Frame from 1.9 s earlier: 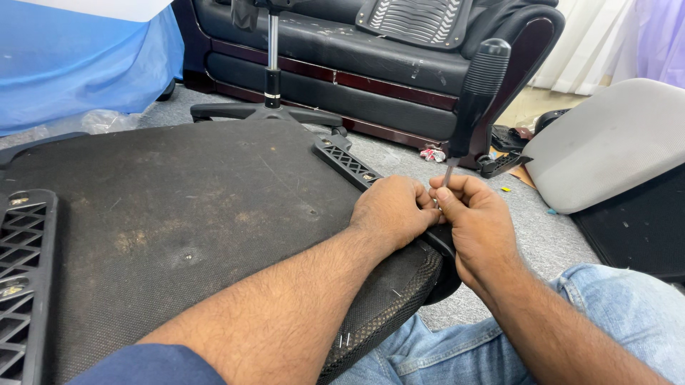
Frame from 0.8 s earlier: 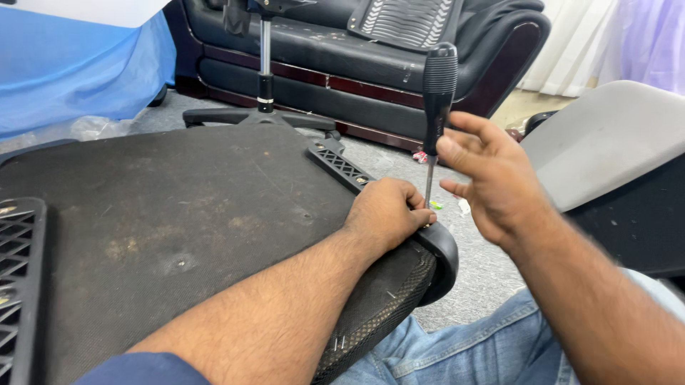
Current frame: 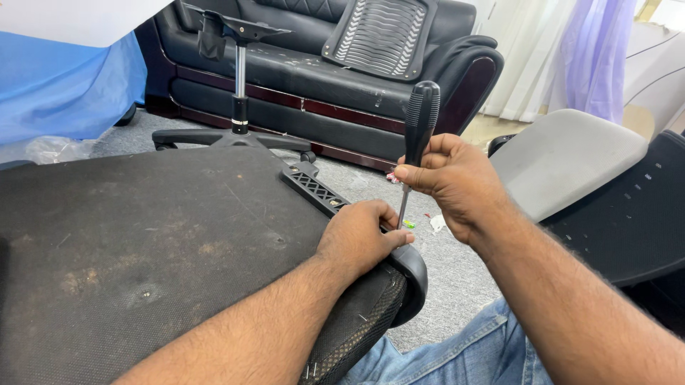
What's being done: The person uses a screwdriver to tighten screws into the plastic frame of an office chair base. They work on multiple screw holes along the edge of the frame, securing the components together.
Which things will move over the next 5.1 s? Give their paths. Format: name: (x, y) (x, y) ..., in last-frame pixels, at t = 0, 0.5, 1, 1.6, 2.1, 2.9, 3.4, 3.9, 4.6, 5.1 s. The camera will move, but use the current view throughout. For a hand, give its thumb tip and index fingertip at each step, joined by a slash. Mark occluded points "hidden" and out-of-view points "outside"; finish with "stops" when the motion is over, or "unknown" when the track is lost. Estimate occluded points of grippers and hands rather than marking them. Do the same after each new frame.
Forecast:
right hand: (400, 168)/(409, 149) (427, 151)/(461, 71) (408, 161)/(447, 82) (428, 133)/(442, 80) (416, 148)/(425, 78) (408, 157)/(440, 79) (407, 160)/(418, 78) (394, 169)/(416, 83) (405, 172)/(409, 86) (403, 175)/(422, 84)

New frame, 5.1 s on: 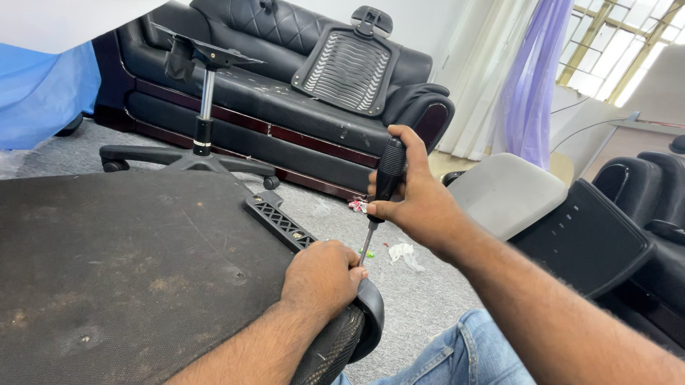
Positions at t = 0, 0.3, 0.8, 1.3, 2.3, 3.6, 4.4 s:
right hand: (369, 211)/(389, 125) (372, 209)/(381, 126) (365, 206)/(388, 128) (367, 208)/(370, 124) (381, 204)/(390, 121) (364, 202)/(373, 123) (365, 195)/(371, 120)

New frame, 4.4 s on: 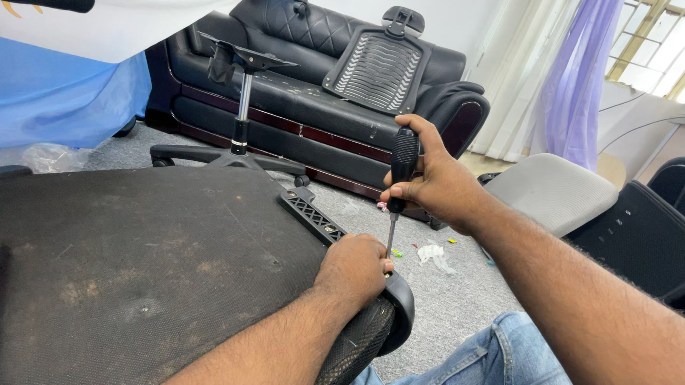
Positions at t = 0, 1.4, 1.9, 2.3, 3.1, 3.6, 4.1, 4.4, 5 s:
black-handled screwdriver: (399, 186) (404, 185) (409, 181) (411, 183) (419, 187) (419, 189) (421, 190) (416, 193) (415, 192)
left hand: (392, 264)/(380, 268) (385, 265)/(385, 273) (392, 257)/(386, 259) (393, 256)/(387, 259) (394, 254)/(392, 258) (388, 257)/(392, 262) (394, 258)/(394, 263) (392, 259)/(393, 264) (396, 259)/(388, 257)
right hand: (393, 193)/(401, 120) (389, 167)/(409, 123) (404, 175)/(415, 119) (400, 188)/(413, 120) (423, 141)/(424, 136) (407, 136)/(427, 135) (421, 133)/(408, 125) (411, 140)/(422, 153) (402, 129)/(425, 137)

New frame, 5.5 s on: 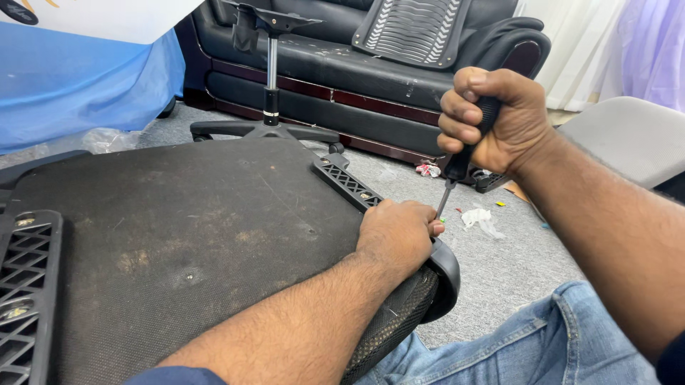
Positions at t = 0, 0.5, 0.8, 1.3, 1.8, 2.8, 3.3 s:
left hand: (441, 223)/(430, 230) (440, 227)/(427, 235) (440, 224)/(428, 237) (441, 223)/(428, 233) (438, 228)/(425, 234) (429, 230)/(425, 234) (428, 233)/(426, 238)
right hand: (476, 80)/(484, 98) (463, 84)/(466, 89) (456, 71)/(456, 81) (455, 78)/(467, 102) (452, 81)/(462, 90) (458, 87)/(474, 113) (437, 92)/(453, 99)

